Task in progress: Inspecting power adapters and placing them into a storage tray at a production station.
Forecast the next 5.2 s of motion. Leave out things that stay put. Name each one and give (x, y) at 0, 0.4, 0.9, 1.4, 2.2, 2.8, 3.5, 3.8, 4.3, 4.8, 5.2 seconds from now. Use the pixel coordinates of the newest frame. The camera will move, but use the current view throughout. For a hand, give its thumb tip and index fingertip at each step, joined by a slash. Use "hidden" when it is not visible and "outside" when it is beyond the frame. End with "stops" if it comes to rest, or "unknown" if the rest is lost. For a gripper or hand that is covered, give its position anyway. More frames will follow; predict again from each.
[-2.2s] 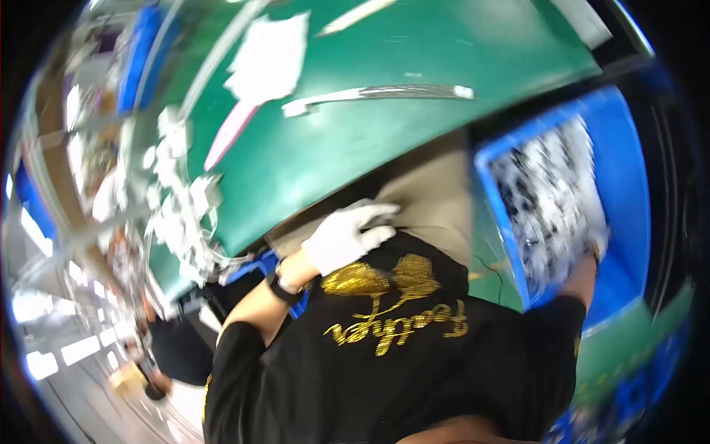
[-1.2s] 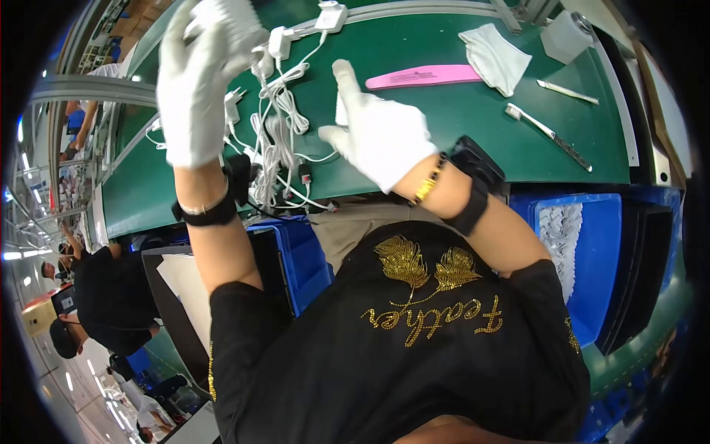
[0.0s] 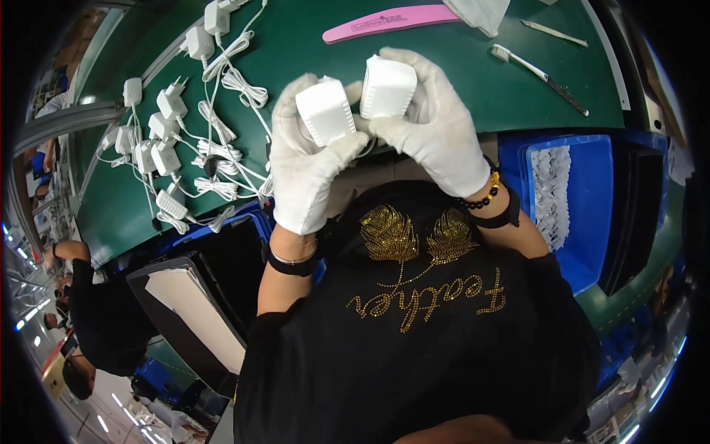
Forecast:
white power adapter with cable: (325, 111) (329, 120) (334, 133) (320, 127) (365, 114) (394, 119) (377, 124) (385, 119) (377, 124) (378, 127) (373, 120)
white power adapter with cable: (388, 88) (393, 100) (384, 109) (386, 111) (388, 121) (403, 82) (397, 96) (402, 100) (402, 99) (393, 97) (402, 104)
left hand: (369, 142)/(310, 77) (371, 147)/(306, 89) (379, 140)/(328, 103) (317, 121)/(314, 102) (338, 85)/(356, 76) (448, 130)/(387, 65) (335, 87)/(373, 83) (376, 99)/(383, 83) (412, 136)/(381, 98) (401, 134)/(381, 102) (401, 134)/(372, 96)
right hand: (373, 120)/(383, 52) (382, 131)/(387, 70) (380, 139)/(364, 92) (378, 145)/(369, 82) (349, 146)/(374, 46) (377, 131)/(428, 51) (363, 141)/(406, 50) (367, 140)/(406, 50) (374, 129)/(408, 54) (372, 133)/(405, 57) (373, 136)/(402, 53)

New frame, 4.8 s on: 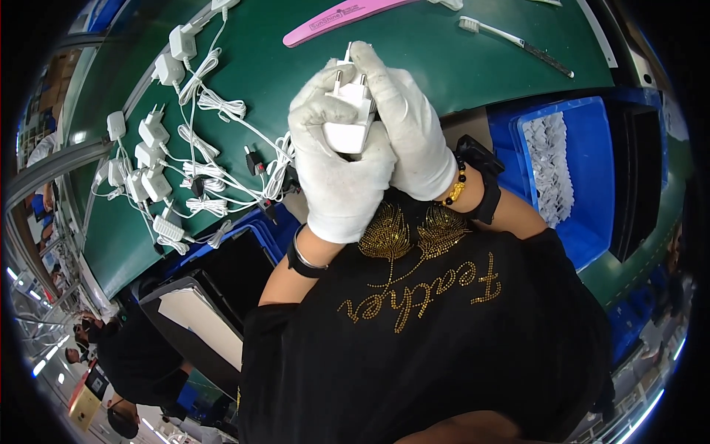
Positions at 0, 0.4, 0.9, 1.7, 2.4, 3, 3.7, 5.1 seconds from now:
white power adapter with cable: (348, 122) (341, 116) (382, 85) (503, 47) (518, 129) hidden hidden hidden
white power adapter with cable: (358, 89) (369, 95) (421, 59) (535, 23) (528, 119) hidden hidden hidden
white power adapter with cable: (182, 41) (182, 41) (182, 41) (182, 41) (182, 41) (182, 41) hidden (190, 54)
left hand: (374, 126)/(345, 97) (373, 125)/(335, 92) (270, 85)/(306, 76) (235, 125)/(236, 136) (156, 102)/(198, 78) (234, 83)/(225, 87) (208, 87)/(188, 82) (192, 30)/(176, 24)
right hand: (346, 129)/(360, 46) (347, 132)/(356, 42) (446, 74)/(382, 25) (571, 32)/outside (553, 84)/(515, 74) unknown

